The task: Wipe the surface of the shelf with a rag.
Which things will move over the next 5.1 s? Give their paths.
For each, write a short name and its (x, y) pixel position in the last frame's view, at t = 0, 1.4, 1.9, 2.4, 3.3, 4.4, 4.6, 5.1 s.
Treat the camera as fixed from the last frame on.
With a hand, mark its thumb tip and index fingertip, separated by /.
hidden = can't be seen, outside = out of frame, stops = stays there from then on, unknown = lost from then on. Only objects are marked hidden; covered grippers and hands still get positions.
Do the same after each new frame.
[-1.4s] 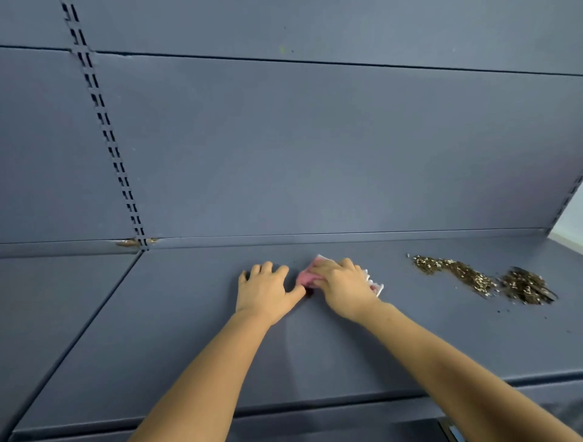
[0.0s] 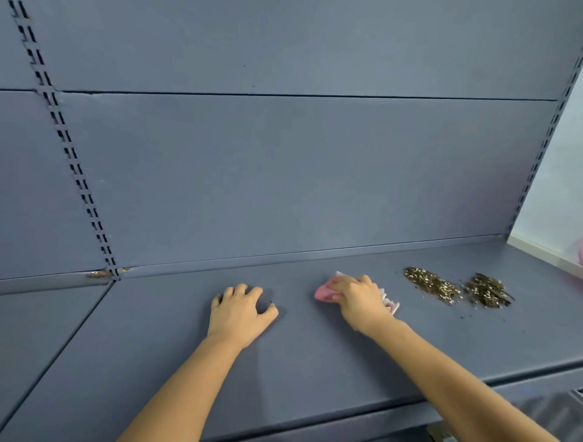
pink rag: (332, 291) (394, 292) (374, 306) (461, 282) (407, 270) (333, 283) (350, 265) (366, 302)
pile of brown soil debris: (463, 289) (465, 288) (466, 288) (435, 276) (501, 285) (485, 280) stops
left hand: (272, 301)/(262, 288) (321, 301)/(307, 290) stops
right hand: (345, 292)/(319, 288) (402, 298)/(380, 287) (388, 310)/(363, 297) (468, 288)/(453, 280) (422, 279)/(405, 266) (342, 280)/(319, 279) (360, 268)/(339, 262) (377, 303)/(355, 291)

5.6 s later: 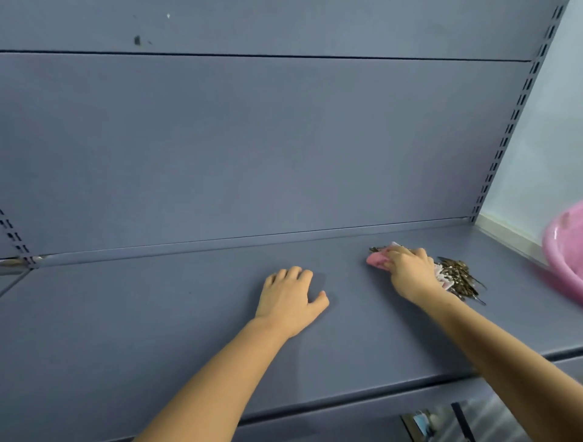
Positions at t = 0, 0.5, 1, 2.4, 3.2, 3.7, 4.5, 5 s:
pink rag: (382, 259) (365, 268) (332, 270) (421, 283) (436, 264) (421, 261) (400, 273) (406, 243)
pile of brown soil debris: (455, 276) (449, 271) (446, 264) (451, 256) (499, 268) (493, 266) (485, 262) (497, 269)
left hand: (323, 288)/(311, 272) (322, 291)/(313, 273) (323, 289)/(313, 272) (386, 271)/(368, 261) (388, 279)/(373, 269) (389, 279)/(372, 269) (390, 279)/(372, 271) (387, 276)/(370, 263)
right hand: (398, 266)/(381, 250) (380, 273)/(351, 265) (347, 272)/(325, 261) (440, 287)/(418, 271) (456, 270)/(436, 258) (439, 266)/(420, 252) (415, 271)/(394, 259) (421, 249)/(412, 241)

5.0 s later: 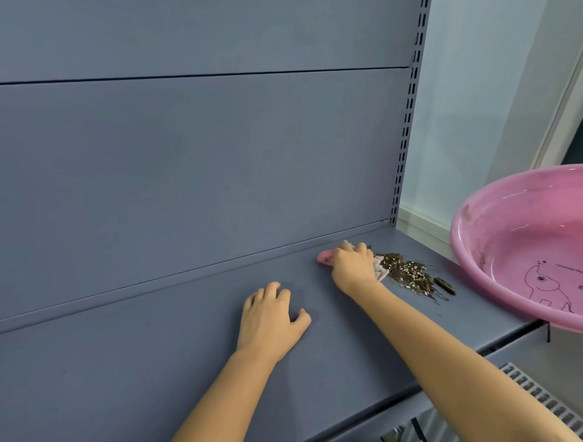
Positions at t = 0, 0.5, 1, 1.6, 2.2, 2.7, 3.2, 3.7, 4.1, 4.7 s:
pink rag: (328, 257) (286, 276) (326, 251) (348, 238) (375, 242) (374, 251) (363, 232) (393, 232) (391, 237) (368, 237)
pile of brown soil debris: (409, 273) (398, 268) (405, 270) (396, 265) stops
left hand: (303, 301)/(289, 287) (300, 304)/(288, 302) (300, 302)/(288, 292) (308, 303)/(293, 295) (302, 302)/(291, 294) (302, 302)/(290, 292) (301, 304)/(291, 291) stops
right hand: (341, 262)/(334, 253) (294, 279)/(288, 276) (335, 252)/(318, 259) (342, 236)/(356, 240) (362, 242)/(386, 250) (369, 245)/(386, 249) (357, 228)/(372, 225) (381, 229)/(387, 236) (393, 231)/(385, 237) (373, 233)/(366, 238)

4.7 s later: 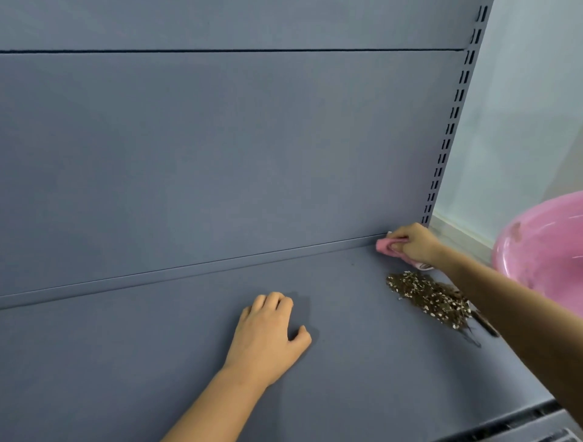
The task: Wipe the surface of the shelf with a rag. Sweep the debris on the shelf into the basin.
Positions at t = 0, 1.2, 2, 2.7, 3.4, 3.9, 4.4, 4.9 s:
pink rag: (392, 248) (380, 325) (399, 314) (487, 259) outside outside outside outside
left hand: (306, 314)/(296, 298) (305, 319)/(291, 306) (304, 318)/(294, 298) (357, 317)/(346, 314) outside outside outside outside
right hand: (398, 245)/(390, 249) (387, 322)/(370, 316) (405, 312)/(392, 294) (505, 253)/(486, 251) outside outside outside outside

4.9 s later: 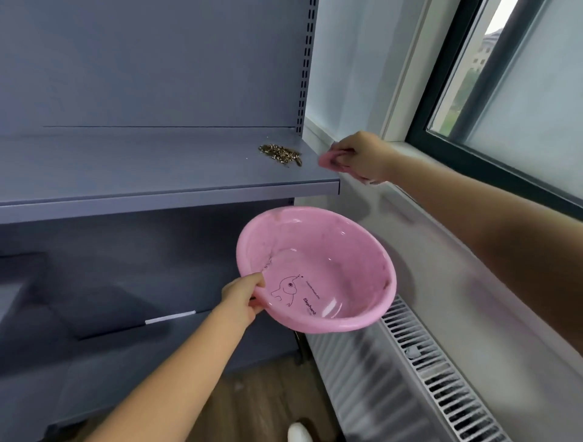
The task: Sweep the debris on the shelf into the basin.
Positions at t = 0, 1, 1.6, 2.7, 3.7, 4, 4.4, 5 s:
pink rag: (332, 161) (283, 140) (289, 164) (281, 140) (299, 174) (253, 179) (300, 180) (237, 174)
pink plastic basin: (316, 269) (308, 238) (313, 229) (315, 232) (313, 235) (314, 238) (318, 235) (311, 238)
pile of brown soil debris: (281, 154) (285, 153) (291, 167) (312, 231) stops
left hand: (264, 289)/(264, 281) (271, 262)/(273, 253) (273, 248)/(275, 238) (270, 252)/(270, 243) (266, 247)/(268, 239) (270, 246)/(272, 239) (271, 245)/(270, 237) (267, 248)/(267, 240)
right hand: (345, 155)/(342, 173) (288, 135)/(285, 146) (296, 161)/(285, 161) (278, 132)/(275, 141) (308, 171)/(291, 173) (263, 172)/(247, 177) (310, 180)/(294, 186) (241, 173)/(228, 175)

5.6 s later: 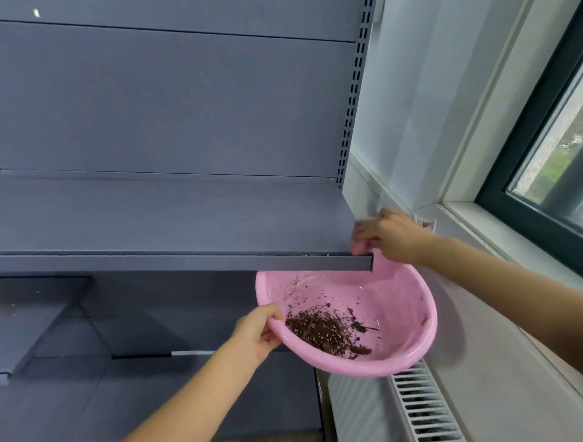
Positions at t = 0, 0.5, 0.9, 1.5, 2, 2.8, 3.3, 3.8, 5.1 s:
pink rag: (363, 237) (317, 242) (309, 221) (321, 241) (383, 228) (348, 205) (300, 196) (310, 188) (295, 190)
pink plastic basin: (347, 312) (346, 320) (353, 322) (345, 316) (367, 309) (360, 309) (346, 303) (333, 305) (308, 306)
left hand: (282, 324)/(283, 314) (283, 327)/(284, 317) (293, 330)/(293, 319) (283, 326)/(285, 316) (304, 324)/(304, 313) (296, 326)/(302, 317) (289, 323)/(289, 318) (275, 325)/(279, 318) (239, 329)/(245, 322)
right hand: (363, 240)/(350, 245) (344, 266)/(328, 263) (329, 246)/(315, 246) (344, 263)/(325, 262) (382, 217)/(376, 215) (352, 205)/(337, 200) (299, 195)/(292, 195) (314, 186)/(309, 192) (297, 184)/(290, 184)

